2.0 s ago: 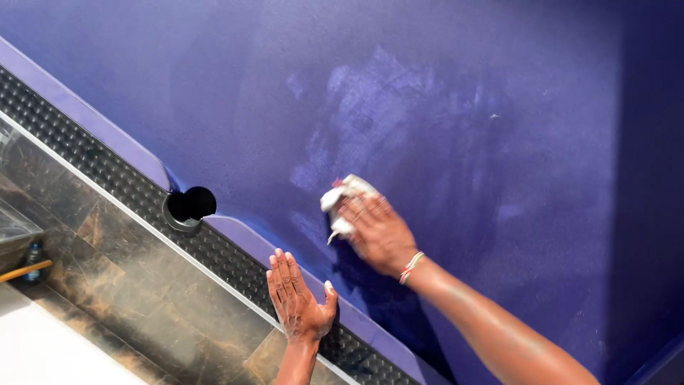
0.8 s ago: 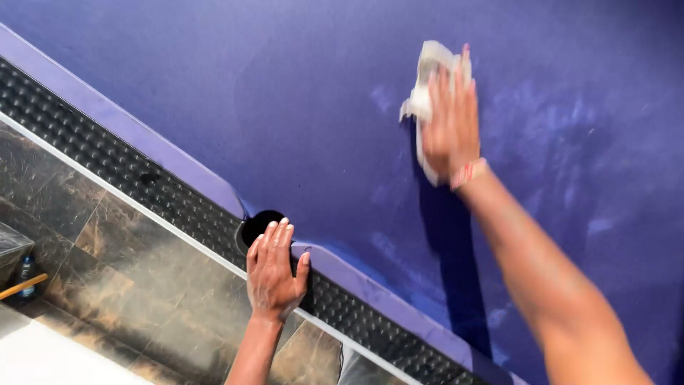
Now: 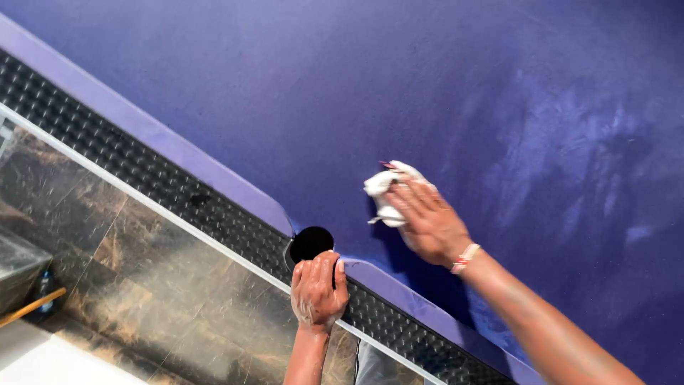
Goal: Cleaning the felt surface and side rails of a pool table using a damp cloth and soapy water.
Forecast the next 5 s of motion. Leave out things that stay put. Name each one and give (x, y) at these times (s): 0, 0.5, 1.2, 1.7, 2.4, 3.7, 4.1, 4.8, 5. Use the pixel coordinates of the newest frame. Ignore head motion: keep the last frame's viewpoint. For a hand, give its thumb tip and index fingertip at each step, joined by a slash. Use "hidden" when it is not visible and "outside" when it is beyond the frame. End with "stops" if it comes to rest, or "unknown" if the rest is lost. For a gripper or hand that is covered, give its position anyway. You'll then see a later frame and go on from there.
white cleaning cloth: (393, 192) (433, 186) (576, 76) (490, 97) (558, 202) (659, 215) (631, 238) (558, 74) outside
left hand: (338, 261)/(337, 257) (340, 259)/(339, 252) (335, 259)/(334, 257) (326, 256)/(326, 253) (320, 254)/(319, 252) (310, 250)/(313, 248) (316, 255)/(314, 251) (329, 256)/(327, 258) (336, 253)/(332, 258)
right hand: (401, 210)/(386, 179) (437, 197)/(433, 168) (546, 109)/(562, 78) (493, 133)/(496, 100) (549, 226)/(545, 195) (621, 228)/(652, 208) (601, 245)/(647, 212) (527, 95)/(527, 70) (567, 12)/outside

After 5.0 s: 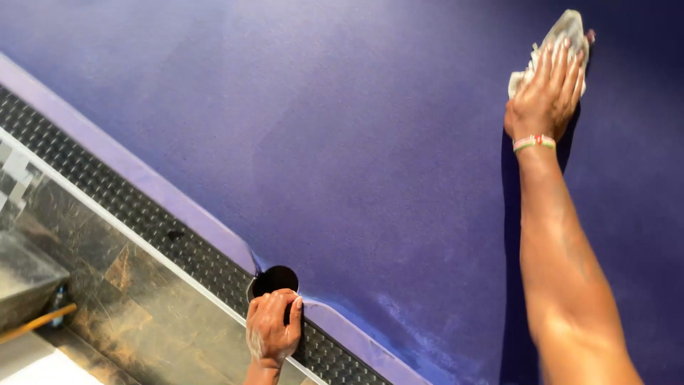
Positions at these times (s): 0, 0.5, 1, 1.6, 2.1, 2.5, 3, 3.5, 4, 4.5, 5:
white cleaning cloth: (556, 53) (405, 343) (368, 306) (363, 306) outside (521, 319) outside outside outside outside (422, 363)
left hand: (297, 298)/(295, 303) (293, 296)/(292, 303) (300, 294)/(292, 305) (287, 294)/(281, 299) outside outside outside/(350, 383) outside outside outside outside
right hand: (520, 76)/(541, 47) (421, 384)/(396, 364) (397, 350)/(370, 339) (380, 339)/(360, 326) outside (517, 338)/(503, 313) outside/(678, 290) outside outside outside (434, 369)/(405, 380)

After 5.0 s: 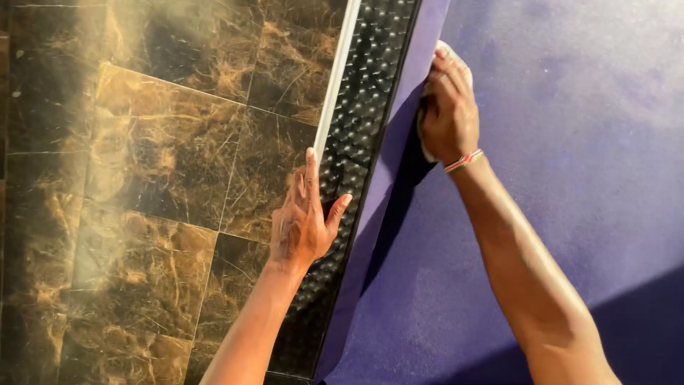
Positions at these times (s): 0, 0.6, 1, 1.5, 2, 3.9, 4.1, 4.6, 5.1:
white cleaning cloth: (447, 80) (407, 199) (444, 84) hidden hidden (433, 108) (375, 309) (578, 62) outside
left hand: (349, 205)/(308, 160) (346, 204)/(304, 156) (346, 200)/(302, 159) (342, 200)/(297, 160) (343, 196)/(302, 162) (326, 186)/(302, 177) (320, 184)/(297, 189) (313, 186)/(289, 200) (295, 190)/(275, 186)
right hand: (428, 108)/(413, 72) (388, 220)/(380, 196) (428, 91)/(416, 68) unknown

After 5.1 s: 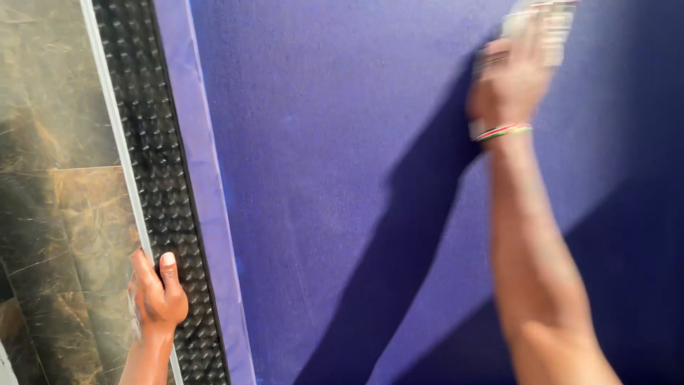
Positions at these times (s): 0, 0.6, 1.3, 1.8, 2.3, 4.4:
white cleaning cloth: (537, 37) (634, 118) (615, 193) (529, 254) (317, 227) (369, 18)
left hand: (165, 255)/(154, 255) (159, 258)/(141, 246) (156, 256)/(141, 243) (147, 250)/(139, 243) (231, 253)/(148, 241) (225, 245)/(154, 227)
right hand: (480, 56)/(508, 21) (603, 120)/(618, 104) (573, 194)/(594, 183) (502, 275)/(502, 246) (330, 256)/(317, 224) (371, 75)/(363, 61)

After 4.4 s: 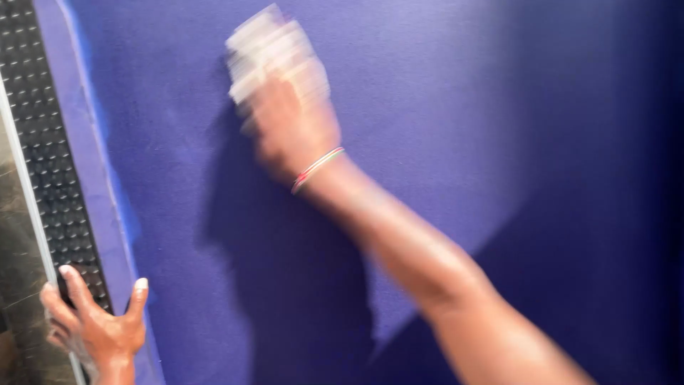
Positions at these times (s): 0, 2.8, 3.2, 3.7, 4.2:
white cleaning cloth: (274, 62) outside outside (213, 323) outside
left hand: (142, 282)/(64, 266) outside outside outside outside
right hand: (283, 112)/(276, 100) outside outside (234, 334)/(205, 324) outside

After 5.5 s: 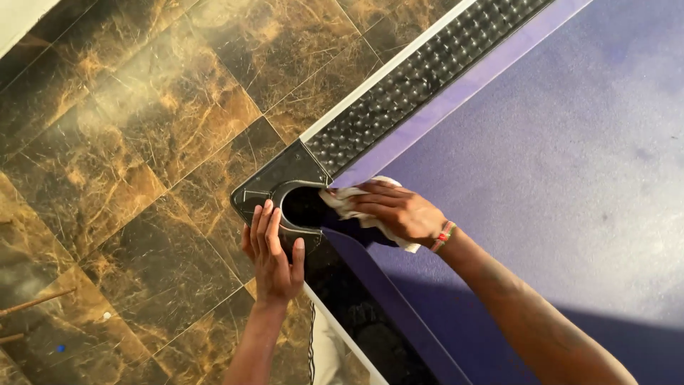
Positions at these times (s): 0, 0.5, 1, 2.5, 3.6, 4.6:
white cleaning cloth: (361, 205) (347, 218) (349, 212) (395, 127) (566, 36) (632, 2)
left hand: (299, 239)/(279, 211) (303, 239)/(282, 209) (302, 242)/(283, 211) (276, 167)/(272, 188) (310, 149)/(300, 152) outside
right hand: (361, 220)/(353, 207) (344, 236)/(332, 231) (350, 230)/(331, 225) (335, 126)/(387, 112) (559, 20)/(602, 15) outside

